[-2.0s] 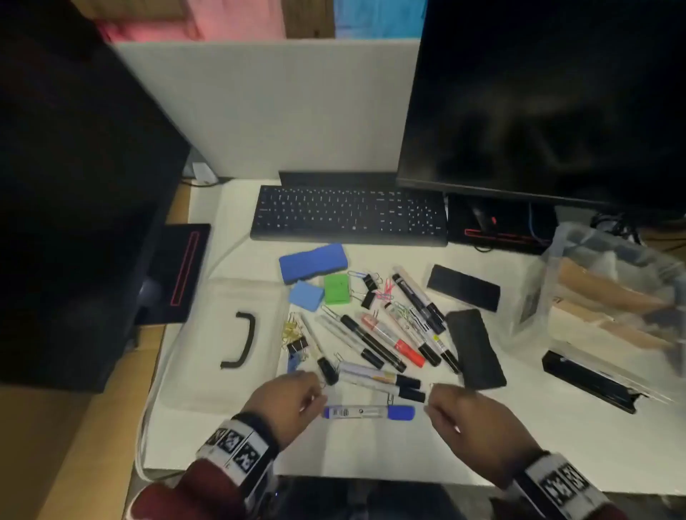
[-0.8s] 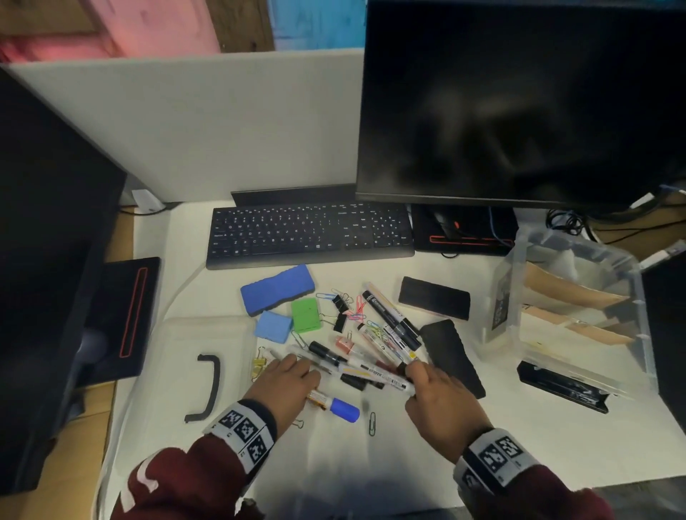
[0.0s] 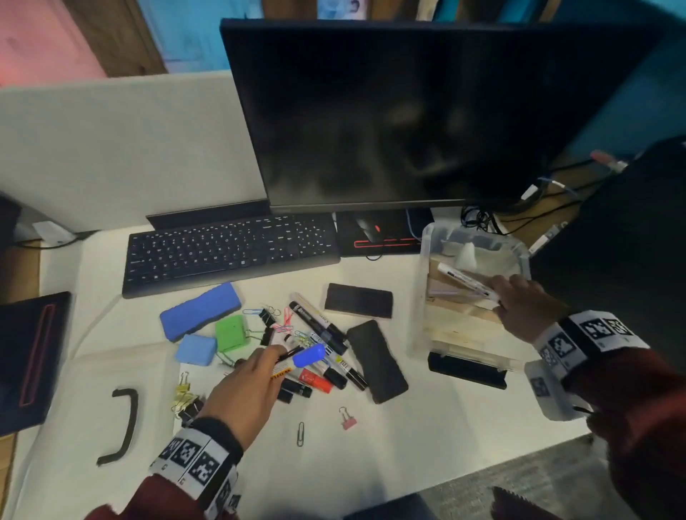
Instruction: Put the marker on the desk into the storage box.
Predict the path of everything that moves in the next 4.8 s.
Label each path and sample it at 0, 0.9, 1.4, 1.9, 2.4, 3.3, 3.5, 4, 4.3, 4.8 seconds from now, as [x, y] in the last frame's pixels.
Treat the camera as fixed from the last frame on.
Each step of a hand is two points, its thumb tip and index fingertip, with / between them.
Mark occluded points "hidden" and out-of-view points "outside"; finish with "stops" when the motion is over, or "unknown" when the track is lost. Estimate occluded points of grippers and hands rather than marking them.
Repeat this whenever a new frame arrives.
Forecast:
blue-capped marker: [292, 363] [433, 310] [446, 321] [439, 318] stops
pair of white markers with black caps: [468, 283] [439, 326] [439, 326] [439, 326] [439, 326] [439, 326] [439, 326] [439, 326] [439, 326] hidden
red marker: [308, 376] [308, 376] [308, 376] [308, 376] [308, 376] [301, 337] [346, 305] [427, 303] [450, 308] [440, 323]
black and gray marker pair: [287, 387] [287, 387] [287, 387] [287, 387] [289, 387] [279, 381] [288, 366] [297, 373] [284, 383] [375, 329]
left hand: [282, 372]/[286, 347] [402, 321]/[431, 293] [444, 314]/[452, 299] [228, 431]/[240, 400] [246, 400]/[269, 378] [242, 380]/[260, 372] [247, 368]/[274, 344] [267, 377]/[290, 359] [258, 392]/[283, 368] [339, 344]/[359, 316]
right hand: [496, 309]/[484, 279] [513, 346]/[512, 313] [515, 350]/[517, 309] [369, 333]/[360, 329] [319, 424]/[317, 387] [310, 361]/[317, 346] [357, 328]/[352, 309] [441, 317]/[418, 302] [464, 317]/[458, 300] [483, 310]/[483, 285]

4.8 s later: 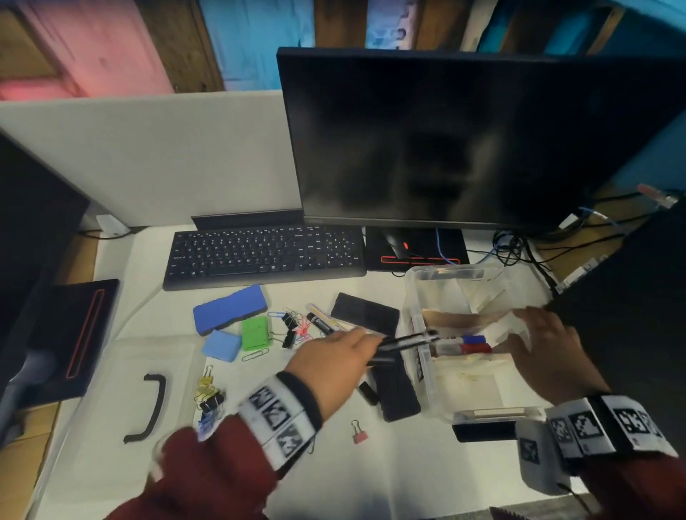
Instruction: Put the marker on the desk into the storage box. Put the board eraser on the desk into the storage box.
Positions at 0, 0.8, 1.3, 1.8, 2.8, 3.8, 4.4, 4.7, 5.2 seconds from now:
black and gray marker pair: [394, 345] [490, 306] [462, 336] [462, 336] hidden hidden hidden hidden hidden
pair of slim white markers: hidden hidden hidden [333, 345] [441, 294] hidden hidden hidden hidden
pair of black-capped markers with dark label: [324, 323] [324, 323] [324, 323] [327, 326] [343, 334] [483, 337] [464, 333] stops
blue board eraser: [230, 309] [230, 309] [230, 309] [230, 309] [230, 309] [230, 309] [230, 309] [233, 306] [237, 291]
black board eraser with pale back: [366, 313] [366, 313] [366, 313] [366, 313] [366, 313] [366, 313] [366, 313] [353, 308] [356, 297]
left hand: [357, 355]/[379, 330] [480, 319]/[486, 299] [399, 352]/[414, 336] [292, 341]/[319, 317] [311, 330]/[325, 320] [451, 332]/[457, 317] [278, 372]/[288, 352] [234, 328]/[230, 300] [240, 303]/[225, 277]
right hand: [508, 338]/[510, 313] [505, 362]/[513, 324] [493, 361]/[517, 316] [346, 356]/[356, 337] [452, 304]/[442, 295] [497, 368]/[534, 324] [399, 338]/[401, 301] [351, 311]/[342, 286] [341, 307]/[353, 275]

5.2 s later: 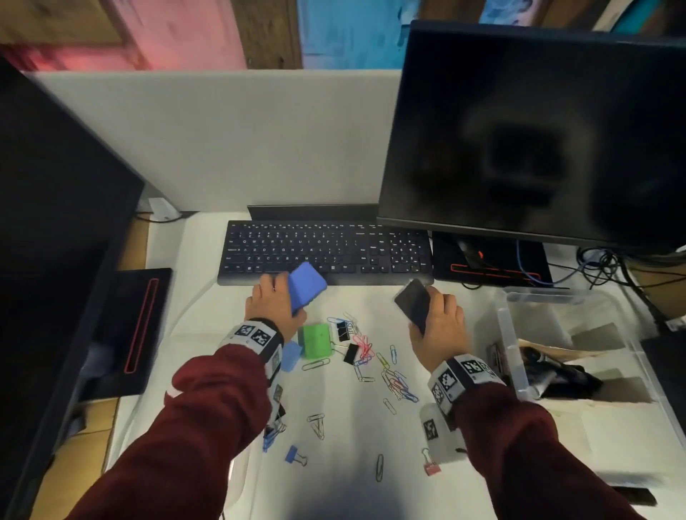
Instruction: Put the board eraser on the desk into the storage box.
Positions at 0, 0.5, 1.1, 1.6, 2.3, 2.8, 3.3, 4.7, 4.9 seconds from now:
pair of black-capped markers with dark label: [560, 369] [560, 369] [560, 369] [560, 369] [560, 369] [560, 369] [560, 369] [548, 367] [544, 376]
blue board eraser: [295, 292] [370, 351] [344, 379] [428, 391] [660, 443] [639, 456] [626, 460] [564, 463] [564, 463]
black board eraser with pale back: [420, 307] [390, 349] [358, 373] [436, 394] [631, 400] [618, 426] [610, 432] [560, 444] [560, 444]
black board eraser with yellow back: [480, 415] [480, 415] [451, 384] [482, 403] [659, 393] [632, 415] [619, 419] [561, 430] [561, 430]
left hand: [301, 308]/[285, 277] [406, 362]/[402, 338] [383, 371]/[367, 348] [472, 408]/[446, 349] [601, 448]/[592, 369] [611, 476]/[577, 393] [581, 460]/[563, 402] [546, 409]/[515, 388] [548, 388]/[514, 380]
right hand: [413, 323]/[428, 288] [403, 347]/[387, 321] [443, 403]/[458, 344] [489, 407]/[473, 353] outside [675, 460]/[656, 392] [660, 472]/[647, 409] [565, 387]/[567, 377] [559, 397]/[557, 382]

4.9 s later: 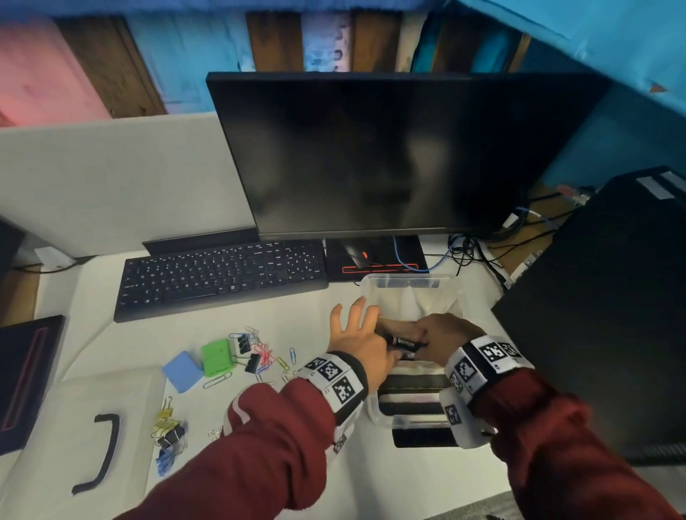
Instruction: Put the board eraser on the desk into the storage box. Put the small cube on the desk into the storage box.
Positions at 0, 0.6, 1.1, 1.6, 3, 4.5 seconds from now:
small green cube: [217, 357] [217, 357] [217, 357] [211, 368] [414, 395] [398, 398]
small light blue cube: [182, 371] [182, 371] [186, 372] [183, 371] [316, 384] [407, 379]
left hand: [400, 350]/[382, 351] [353, 346]/[371, 325] [190, 395]/[185, 351] [181, 388]/[180, 345] [346, 387]/[332, 384] [411, 391]/[398, 348]
right hand: [414, 357]/[416, 346] [416, 340]/[410, 334] [262, 380]/[255, 369] [230, 373]/[195, 349] [398, 376]/[404, 382] [417, 372]/[411, 361]

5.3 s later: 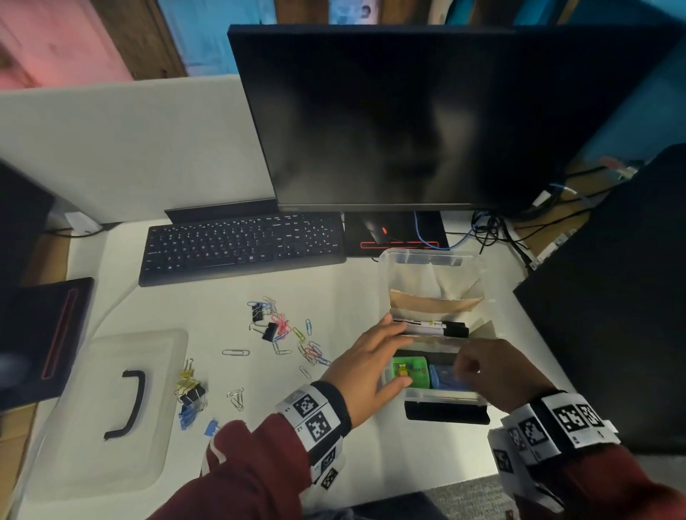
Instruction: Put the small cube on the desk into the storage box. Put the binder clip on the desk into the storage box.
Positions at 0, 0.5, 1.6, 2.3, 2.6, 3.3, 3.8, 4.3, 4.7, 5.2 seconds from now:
bunch of yellow, black and blue binder clips: [191, 396] [191, 396] [190, 396] [201, 387] [180, 379] [173, 369] [173, 377] [172, 385] [172, 391] [190, 401]
black binder clip: [269, 332] [269, 332] [264, 334] [282, 326] hidden hidden hidden [270, 342] hidden hidden
black binder clip: [257, 312] [257, 312] [257, 312] [257, 312] [257, 311] [246, 311] [248, 321] [266, 340] hidden hidden
blue binder clip: [212, 428] [212, 428] [212, 428] [212, 428] [212, 428] [212, 428] [212, 428] [212, 428] [245, 419] [288, 408]
left hand: [411, 373]/[414, 336] [410, 379]/[413, 345] [198, 414]/[196, 378] [199, 395]/[203, 385] [189, 381]/[186, 377] [188, 360]/[173, 374] [178, 378]/[186, 355] [194, 379]/[192, 362] [178, 388]/[170, 382] [199, 398]/[191, 396]
right hand: [458, 365]/[460, 376] [443, 381]/[430, 360] [269, 342]/[267, 324] [282, 320]/[268, 323] [259, 310]/[263, 299] [256, 309]/[247, 294] [253, 321]/[243, 312] [249, 324]/[251, 332] [206, 440]/[206, 416] [287, 399]/[278, 415]

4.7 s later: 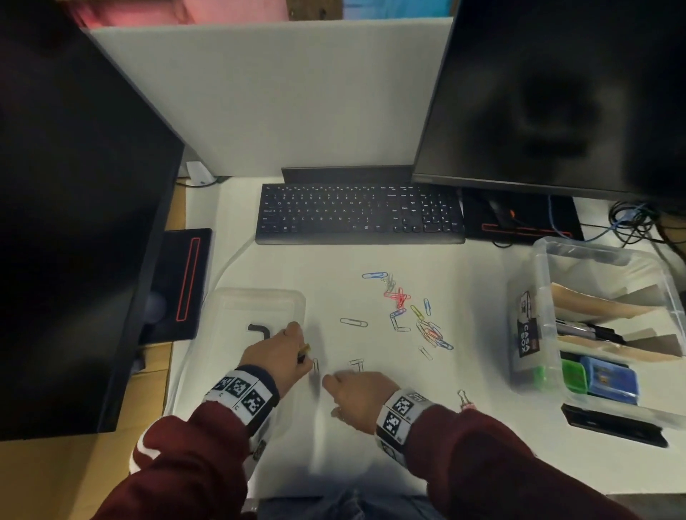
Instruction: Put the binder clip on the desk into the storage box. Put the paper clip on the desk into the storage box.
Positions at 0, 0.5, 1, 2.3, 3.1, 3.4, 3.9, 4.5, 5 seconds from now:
bunch of yellow, black and blue binder clips: [303, 353] [323, 365] [383, 338] [349, 317] [401, 341] [502, 285] [559, 285] [559, 285] hidden
blue binder clip: [373, 392] [423, 389] hidden hidden hidden hidden hidden hidden hidden
dark paper clip: [418, 407] [418, 407] [418, 407] [418, 407] [418, 407] [418, 407] [418, 407] [417, 364] [416, 331]
small bunch of silver paper clips: [357, 366] [357, 366] [357, 366] [357, 366] [357, 366] [357, 366] [357, 366] [357, 366] [390, 333]
clear storage box with dividers: [600, 330] [600, 330] [600, 330] [600, 330] [605, 332] [614, 334] stops
left hand: [309, 350]/[299, 343] [331, 364]/[323, 361] [398, 339]/[393, 330] [365, 320]/[358, 318] [425, 344]/[417, 342] [527, 293]/[522, 279] [611, 274]/[597, 251] [340, 394]/[333, 370] [361, 331]/[367, 316]
right hand: [335, 405]/[330, 381] [421, 380]/[413, 395] [464, 403]/[473, 395] [499, 295]/[476, 277] [560, 261]/[564, 240] [639, 292]/[640, 271] [634, 334]/[643, 298] [432, 419]/[422, 423] [430, 341]/[419, 333]

